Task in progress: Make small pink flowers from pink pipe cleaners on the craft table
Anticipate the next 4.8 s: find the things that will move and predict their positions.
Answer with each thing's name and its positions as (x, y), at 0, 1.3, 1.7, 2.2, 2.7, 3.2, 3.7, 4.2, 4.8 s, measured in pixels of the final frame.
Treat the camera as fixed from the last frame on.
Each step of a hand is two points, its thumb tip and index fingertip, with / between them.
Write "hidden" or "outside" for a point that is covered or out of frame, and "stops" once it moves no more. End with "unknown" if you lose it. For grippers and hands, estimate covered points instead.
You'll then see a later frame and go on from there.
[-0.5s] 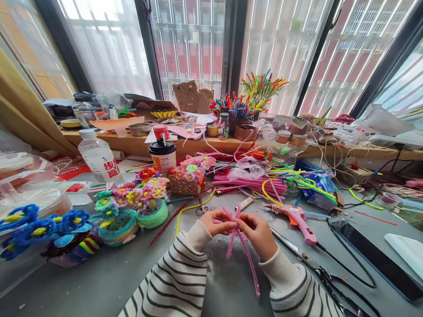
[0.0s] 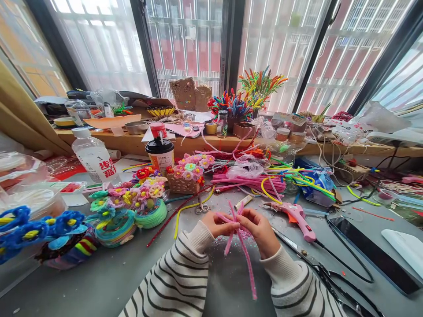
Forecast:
pink pipe cleaner flower: (236, 225) (232, 220) (230, 220) (228, 220) (236, 225) (240, 217) (248, 217) (237, 224) (239, 239)
left hand: (239, 225)/(237, 224) (236, 215)/(230, 221) (235, 216)/(230, 222) (233, 214)/(226, 220) (231, 212)/(228, 214) (233, 215)/(232, 215) (237, 222)/(233, 224) (220, 202)/(219, 196) (226, 216)/(224, 212)
right hand: (239, 216)/(239, 216) (242, 213)/(244, 215) (238, 219)/(240, 216) (235, 224)/(234, 223) (234, 224)/(235, 233) (242, 213)/(241, 218) (247, 211)/(245, 215) (237, 220)/(238, 225) (237, 239)/(240, 245)

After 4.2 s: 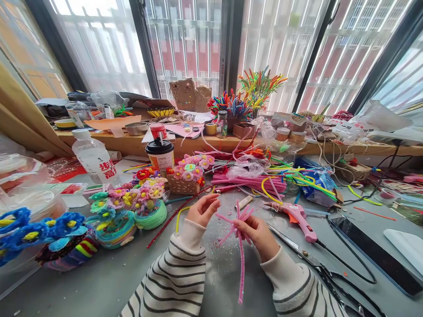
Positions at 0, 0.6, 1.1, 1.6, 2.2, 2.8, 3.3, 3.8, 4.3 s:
pink pipe cleaner flower: (238, 225) (240, 240) (235, 248) (234, 240) (237, 227) (242, 222) (241, 218) (241, 220) (235, 229)
left hand: (220, 202)/(219, 196) (226, 217)/(225, 213) (232, 225)/(230, 224) (228, 214)/(224, 211) (227, 216)/(218, 207) (234, 231)/(231, 220) (232, 228)/(227, 220) (225, 210)/(226, 213) (230, 227)/(230, 213)
right hand: (237, 221)/(239, 225) (237, 240)/(241, 245) (233, 249)/(238, 253) (229, 238)/(236, 244) (235, 224)/(240, 231) (240, 219)/(242, 225) (246, 213)/(242, 217) (245, 216)/(243, 218) (237, 227)/(238, 232)

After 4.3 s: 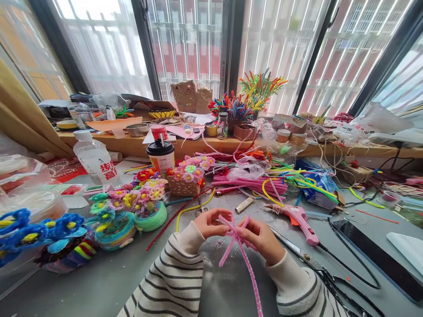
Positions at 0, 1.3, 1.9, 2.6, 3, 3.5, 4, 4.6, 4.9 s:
left hand: (230, 230)/(230, 215) (233, 226)/(228, 218) (231, 218)/(228, 219) (230, 219)/(229, 215) (225, 209)/(230, 215) (232, 219)/(231, 214) (232, 220)/(231, 215) (233, 224)/(229, 213) (234, 228)/(229, 216)
right hand: (238, 230)/(238, 234) (239, 222)/(238, 228) (234, 228)/(232, 229) (232, 230)/(233, 226) (232, 231)/(232, 230) (230, 230)/(232, 231) (230, 232)/(232, 238) (233, 228)/(237, 236) (237, 224)/(240, 233)

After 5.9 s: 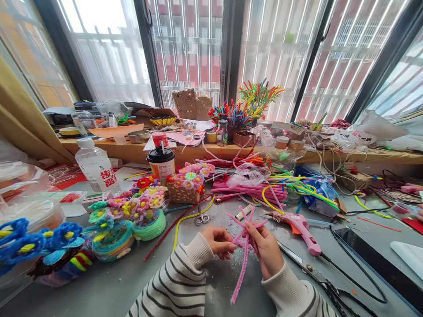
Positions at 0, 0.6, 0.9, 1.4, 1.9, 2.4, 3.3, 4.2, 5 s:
pink pipe cleaner flower: (247, 232) (248, 229) (239, 232) (237, 232) (236, 231) (235, 233) (242, 238) (238, 233) (234, 239)
left hand: (239, 246)/(231, 246) (230, 237)/(234, 227) (234, 232)/(235, 227) (239, 238)/(236, 229) (238, 231)/(233, 232) (238, 231)/(232, 235) (243, 243)/(239, 243) (239, 233)/(237, 237) (239, 229)/(235, 238)
right hand: (247, 224)/(247, 229) (248, 223)/(247, 228) (239, 230)/(239, 235) (243, 227)/(240, 231) (242, 230)/(243, 233) (242, 229)/(240, 234) (244, 227)/(245, 230) (241, 230)/(241, 232) (237, 239)/(239, 242)

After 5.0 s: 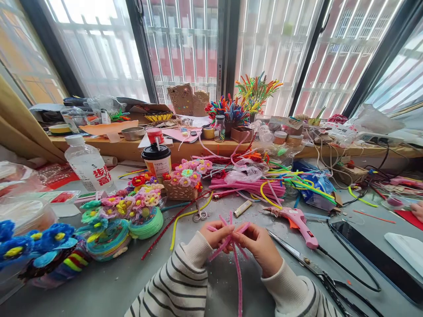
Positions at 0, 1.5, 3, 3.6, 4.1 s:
left hand: (237, 225)/(233, 234) (237, 237)/(235, 241) (232, 223)/(227, 231) (234, 227)/(228, 232) (233, 228)/(229, 231)
right hand: (234, 235)/(237, 238) (234, 231)/(234, 234) (233, 235)/(235, 238) (232, 236)/(230, 238) (230, 236)/(228, 240)

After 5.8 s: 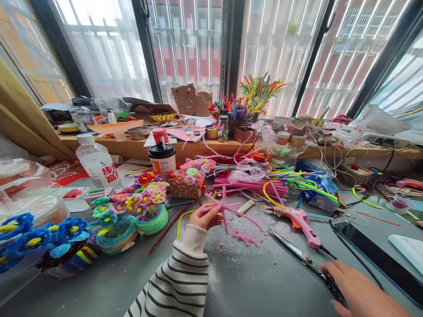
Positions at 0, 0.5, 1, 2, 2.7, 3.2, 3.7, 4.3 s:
pink pipe cleaner flower: (223, 207) (237, 232) (239, 230) (241, 226) (247, 225) (247, 224) (247, 219) (253, 220)
left hand: (223, 208)/(218, 206) (238, 229)/(234, 232) (237, 229)/(234, 223) (239, 234)/(235, 233) (240, 232)/(236, 238) (239, 232)/(234, 238) (236, 222)/(229, 226) (229, 213)/(227, 218)
right hand: (324, 288)/(311, 270) (236, 234)/(236, 242) (237, 233)/(236, 240) (242, 225)/(239, 234) (248, 222)/(245, 230) (248, 220)/(244, 232) (251, 219)/(244, 224) (253, 218)/(251, 219)

